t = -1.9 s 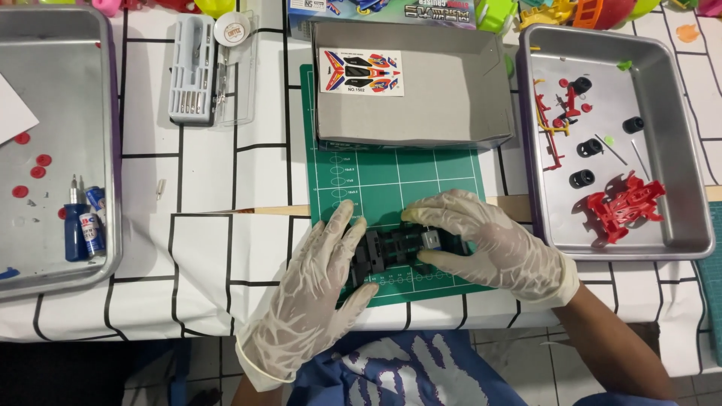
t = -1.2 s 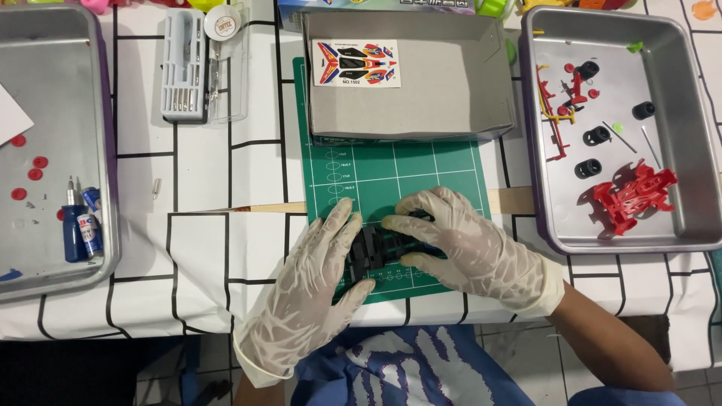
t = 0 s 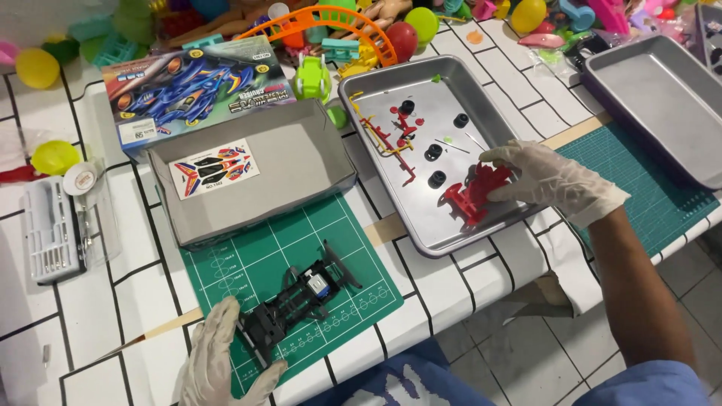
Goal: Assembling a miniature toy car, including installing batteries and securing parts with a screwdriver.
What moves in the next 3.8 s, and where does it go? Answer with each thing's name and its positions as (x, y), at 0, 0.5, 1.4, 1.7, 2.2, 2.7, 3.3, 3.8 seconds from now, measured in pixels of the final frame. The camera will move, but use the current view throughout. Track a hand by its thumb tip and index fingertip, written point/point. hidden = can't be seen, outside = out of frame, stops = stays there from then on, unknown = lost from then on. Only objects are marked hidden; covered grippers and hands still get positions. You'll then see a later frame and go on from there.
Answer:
black toy wheel: (433, 152) (433, 152) (435, 140) (392, 189) (299, 329) (298, 339) (292, 341) (300, 342)
thin metal axle: (453, 147) (442, 144) hidden hidden hidden hidden hidden (321, 342)
left hand: (286, 363)/(231, 298) (300, 362)/(254, 310) (446, 143)/(440, 140) (395, 194)/(395, 183) (300, 340)/(306, 322) (304, 353)/(304, 342) (298, 356)/(296, 338) (303, 354)/(298, 324)
right hand: (492, 199)/(481, 164) (462, 150)/(456, 143) (504, 264)/(479, 264) (404, 313)/(388, 317) (342, 346)/(326, 346) (337, 355)/(326, 343) (332, 356)/(322, 346) (362, 360)/(337, 334)

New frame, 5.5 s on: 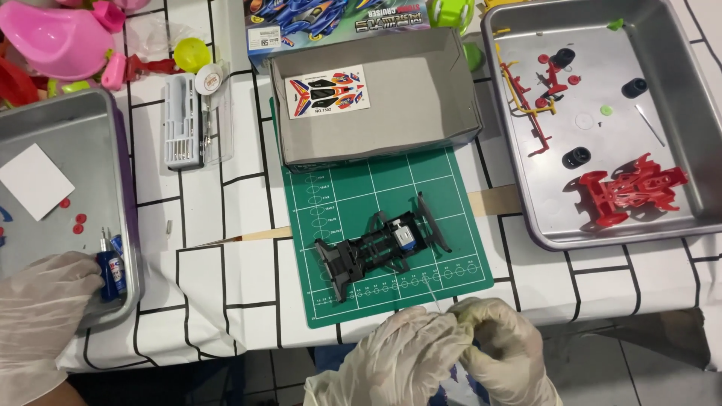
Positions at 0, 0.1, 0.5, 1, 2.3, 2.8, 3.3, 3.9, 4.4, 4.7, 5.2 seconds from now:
black toy car chassis with motor: (379, 247) (379, 247) (379, 247) (380, 238) (392, 249) (391, 250) (395, 250) (386, 249) stops
black toy wheel: hidden hidden hidden hidden (446, 287) (424, 285) stops
thin metal axle: (433, 297) (432, 281) (425, 280) (432, 256) (426, 248) (418, 257) stops
small green gear: (606, 111) (606, 111) (606, 111) (606, 111) (606, 111) (610, 101) hidden hidden hidden (402, 226) (403, 227)
left hand: (462, 343)/(465, 321) (440, 345)/(441, 307) (432, 337)/(437, 303) (402, 265)/(366, 211) (408, 284)/(374, 223) (397, 282)/(382, 224) (439, 303)/(398, 220) (431, 289)/(421, 260) (427, 283)/(416, 271) (431, 288)/(423, 261) (430, 286)/(423, 265)
right hand: (455, 336)/(462, 310) (462, 332)/(465, 307) (455, 324)/(462, 298) (456, 285)/(454, 266) (443, 281)/(455, 252) (629, 113)/(621, 95) (600, 115)/(597, 106) (516, 154)/(504, 144) (412, 222)/(404, 212) (407, 223)/(403, 218) (411, 222)/(406, 219)

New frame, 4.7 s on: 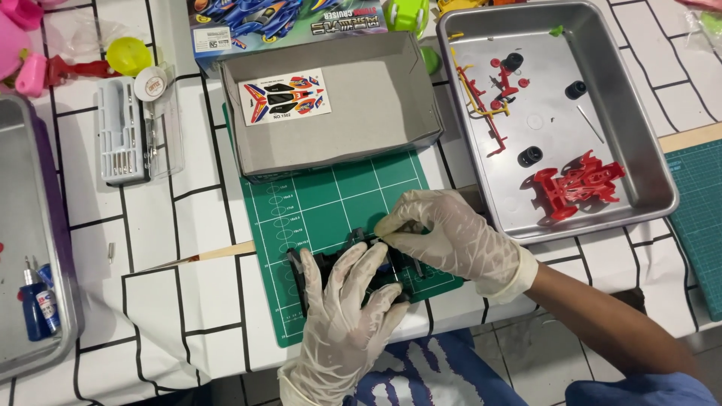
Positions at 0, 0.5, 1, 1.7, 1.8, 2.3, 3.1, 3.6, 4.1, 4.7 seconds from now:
black toy car chassis with motor: (359, 264) (358, 265) (361, 269) (362, 271) (361, 271) (360, 269) (366, 272) (373, 272) stops
black toy wheel: (400, 297) (400, 297) (400, 297) (400, 297) (400, 297) (400, 297) (417, 302) (431, 282) (431, 270) (430, 277)
thin metal axle: (394, 268) (394, 268) (394, 268) (394, 268) (394, 268) (394, 268) (401, 266) (407, 259) stops
left hand: (409, 299)/(401, 276) (407, 298)/(401, 280) (409, 300)/(405, 280) (401, 296)/(405, 284) (403, 296)/(404, 285) (401, 298)/(401, 285) (373, 327)/(327, 266) (383, 333)/(345, 287) (388, 296)/(365, 231) (388, 296)/(370, 233)
right hand: (382, 235)/(377, 231) (385, 234)/(380, 231) (389, 230)/(390, 241) (388, 236)/(382, 242) (391, 237)/(383, 243) (388, 239)/(382, 244) (397, 308)/(416, 276) (424, 283)/(430, 262) (427, 276)/(430, 256) (422, 276)/(426, 251)

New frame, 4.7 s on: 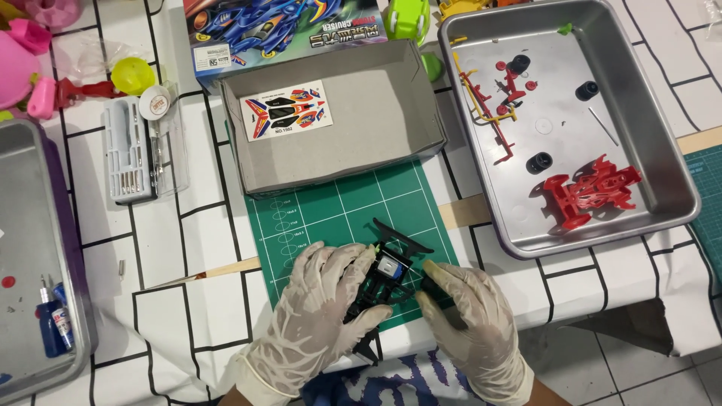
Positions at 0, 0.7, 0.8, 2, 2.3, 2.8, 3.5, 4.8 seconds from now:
black toy wheel: (434, 289) (432, 284) (432, 284) (428, 281) (427, 281) (414, 299) (415, 299) (403, 300)
thin metal axle: (410, 271) (408, 269) (408, 269) (407, 268) (407, 267) (398, 270) (400, 268) (395, 271)
left hand: (391, 310)/(372, 246) (391, 310)/(374, 244) (390, 309)/(375, 245) (391, 307)/(375, 241) (391, 308)/(375, 243) (387, 310)/(382, 243) (356, 247)/(374, 235) (413, 319)/(377, 237)
right hand: (426, 289)/(429, 264) (423, 289)/(429, 268) (423, 289)/(429, 268) (426, 286)/(432, 265) (424, 287)/(430, 264) (405, 301)/(415, 278) (418, 293)/(416, 275) (403, 303)/(392, 236)

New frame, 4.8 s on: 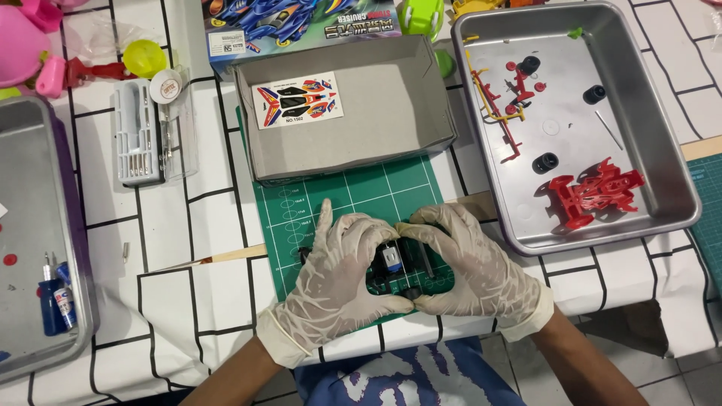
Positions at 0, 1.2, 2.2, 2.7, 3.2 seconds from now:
left hand: (418, 313)/(385, 232) (410, 324)/(390, 233) (411, 304)/(387, 232) (415, 305)/(395, 240) (414, 294)/(396, 237)

